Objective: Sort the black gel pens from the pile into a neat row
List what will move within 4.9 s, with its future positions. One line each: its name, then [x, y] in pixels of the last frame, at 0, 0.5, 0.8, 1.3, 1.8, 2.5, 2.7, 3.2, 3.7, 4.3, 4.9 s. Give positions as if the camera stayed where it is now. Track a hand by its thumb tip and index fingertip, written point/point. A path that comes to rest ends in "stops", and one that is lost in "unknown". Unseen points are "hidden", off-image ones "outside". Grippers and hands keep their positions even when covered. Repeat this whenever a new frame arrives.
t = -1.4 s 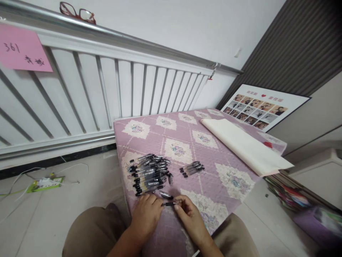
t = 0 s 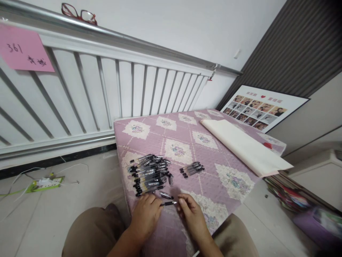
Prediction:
black gel pen: [163, 204] [161, 201] [160, 201] [162, 202] [162, 203] [162, 206] [161, 207] [174, 200] [198, 177] [195, 176] [194, 177]
clear pen cap with black clip: [167, 196] [172, 198] [183, 194] [183, 200] [180, 201] [170, 205] [169, 206] [188, 197] hidden hidden hidden
right hand: [178, 198]/[175, 199] [170, 200]/[169, 198] [185, 196]/[184, 194] [186, 196]/[185, 195] [184, 197]/[181, 196] [173, 205]/[171, 205] [174, 205]/[171, 206] [184, 197]/[185, 197] [203, 174]/[206, 173] [206, 172]/[207, 168] [202, 174]/[208, 169]

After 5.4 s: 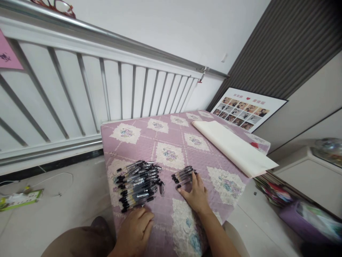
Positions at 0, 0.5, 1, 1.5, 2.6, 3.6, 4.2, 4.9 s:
black gel pen: hidden hidden [139, 201] [139, 201] [138, 203] [144, 213] [145, 215] [147, 217]
left hand: [150, 218]/[154, 218] [150, 219]/[154, 218] [148, 217]/[153, 216] [140, 207]/[145, 204] [137, 205]/[142, 203] [141, 212]/[145, 211] [143, 213]/[146, 212] [145, 215]/[147, 216]
right hand: [180, 187]/[192, 172] [179, 184]/[190, 169] [183, 185]/[187, 176] [162, 196]/[158, 194] [145, 211]/[143, 211] [166, 214]/[164, 215] [167, 213]/[163, 211] [164, 216]/[161, 215]

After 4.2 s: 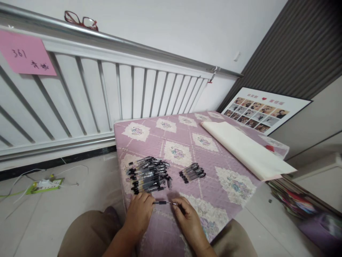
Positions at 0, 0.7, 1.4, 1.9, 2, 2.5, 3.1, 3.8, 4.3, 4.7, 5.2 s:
clear pen cap with black clip: [169, 183] [169, 183] [169, 183] [169, 183] [169, 183] [169, 183] [169, 183] [169, 183] [171, 182] [172, 183] [181, 199]
left hand: [152, 203]/[155, 202] [154, 205]/[156, 206] stops
right hand: [175, 204]/[171, 203] [171, 207]/[169, 206] [169, 207]/[170, 213] [170, 206]/[170, 212] [170, 206]/[170, 212] [170, 206]/[169, 209] [170, 206]/[171, 212] [171, 205]/[170, 213] [170, 182]/[171, 178] [173, 185]/[172, 178] [180, 200]/[182, 194]

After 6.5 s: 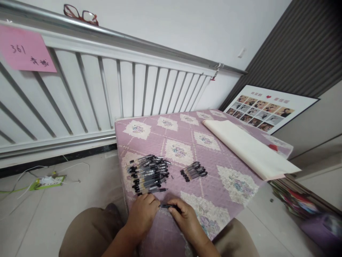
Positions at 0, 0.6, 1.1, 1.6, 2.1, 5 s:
black gel pen: [160, 206] [163, 206] [186, 195] [200, 181] stops
clear pen cap with black clip: [167, 206] [170, 207] [198, 194] hidden hidden hidden
right hand: [170, 207]/[167, 207] [171, 207]/[170, 208] [199, 191]/[197, 187] [208, 175]/[209, 173] [209, 174]/[209, 172] [169, 182]/[165, 183]

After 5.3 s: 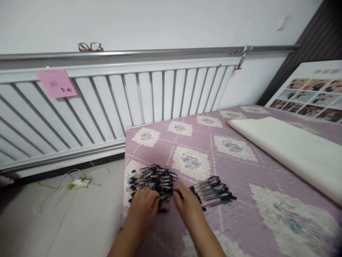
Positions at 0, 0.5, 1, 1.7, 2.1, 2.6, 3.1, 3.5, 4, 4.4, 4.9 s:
black gel pen: [159, 211] [165, 211] [164, 214] [169, 210] stops
left hand: [156, 198]/[159, 201] [160, 208]/[162, 212] [159, 212]/[162, 215] [163, 210]/[167, 211] [163, 210]/[168, 211] [163, 210]/[168, 211] [163, 211]/[168, 211] [162, 210]/[168, 210] [163, 209]/[168, 209] [163, 210]/[167, 210] [162, 212]/[168, 203]
right hand: [176, 192]/[171, 192] [171, 200]/[167, 202] [171, 202]/[167, 204] [175, 199]/[175, 198] [174, 206]/[172, 204] [172, 207]/[171, 204] [171, 208]/[170, 206] [171, 207]/[170, 207] [169, 206]/[171, 213] [169, 207]/[170, 211] [170, 203]/[168, 205]

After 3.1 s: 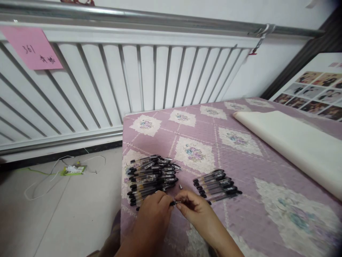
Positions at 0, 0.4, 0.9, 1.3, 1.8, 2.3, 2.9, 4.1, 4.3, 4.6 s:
black gel pen: [172, 203] [171, 203] [169, 203] [169, 204] [169, 203] [169, 204] [168, 203] stops
left hand: [167, 205]/[172, 205] [166, 204]/[172, 204] [166, 204]/[172, 203] [166, 204]/[171, 204] [166, 206]/[172, 197] [166, 206]/[172, 194] [166, 206]/[171, 192] [165, 205]/[169, 205] [166, 206]/[169, 198] [166, 204]/[171, 206]
right hand: [176, 203]/[174, 200] [176, 202]/[175, 202] [175, 201]/[176, 209] [175, 202]/[175, 206] [176, 198]/[173, 200] [176, 197]/[174, 205] [175, 199]/[173, 200] [182, 193]/[180, 194] stops

